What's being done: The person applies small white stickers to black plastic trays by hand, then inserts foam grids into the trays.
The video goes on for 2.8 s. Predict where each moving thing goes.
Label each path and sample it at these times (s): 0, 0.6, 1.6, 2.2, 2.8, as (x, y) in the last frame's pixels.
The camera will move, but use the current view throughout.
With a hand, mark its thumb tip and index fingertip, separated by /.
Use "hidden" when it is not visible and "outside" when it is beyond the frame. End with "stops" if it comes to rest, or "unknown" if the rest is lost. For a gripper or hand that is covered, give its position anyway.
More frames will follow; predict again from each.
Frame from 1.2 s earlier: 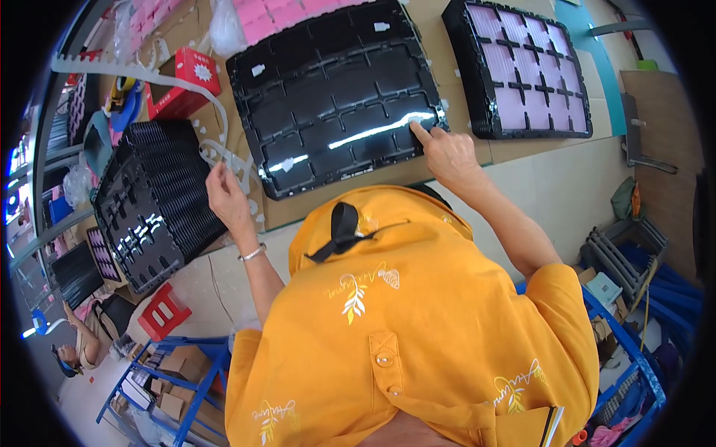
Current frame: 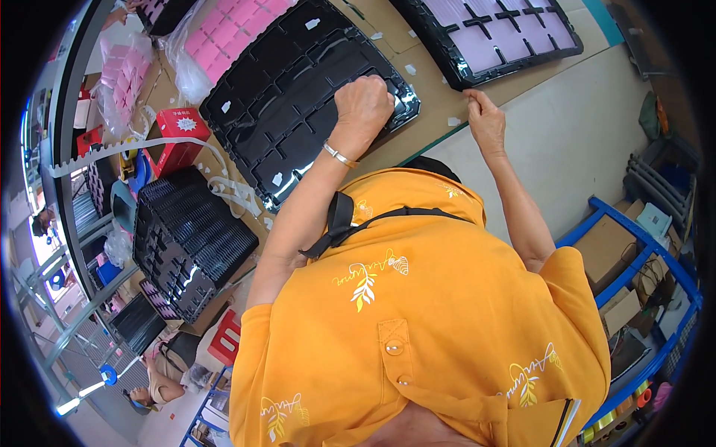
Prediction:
small white sticker liner: hidden (377, 95) (307, 57) hidden hidden
left hand: (380, 93)/(373, 96) (365, 95)/(369, 87) (308, 58)/(301, 57) (317, 21)/(315, 24) (306, 21)/(306, 27)
right hand: (472, 99)/(466, 93) (465, 110)/(460, 103) (463, 110)/(457, 103) stops

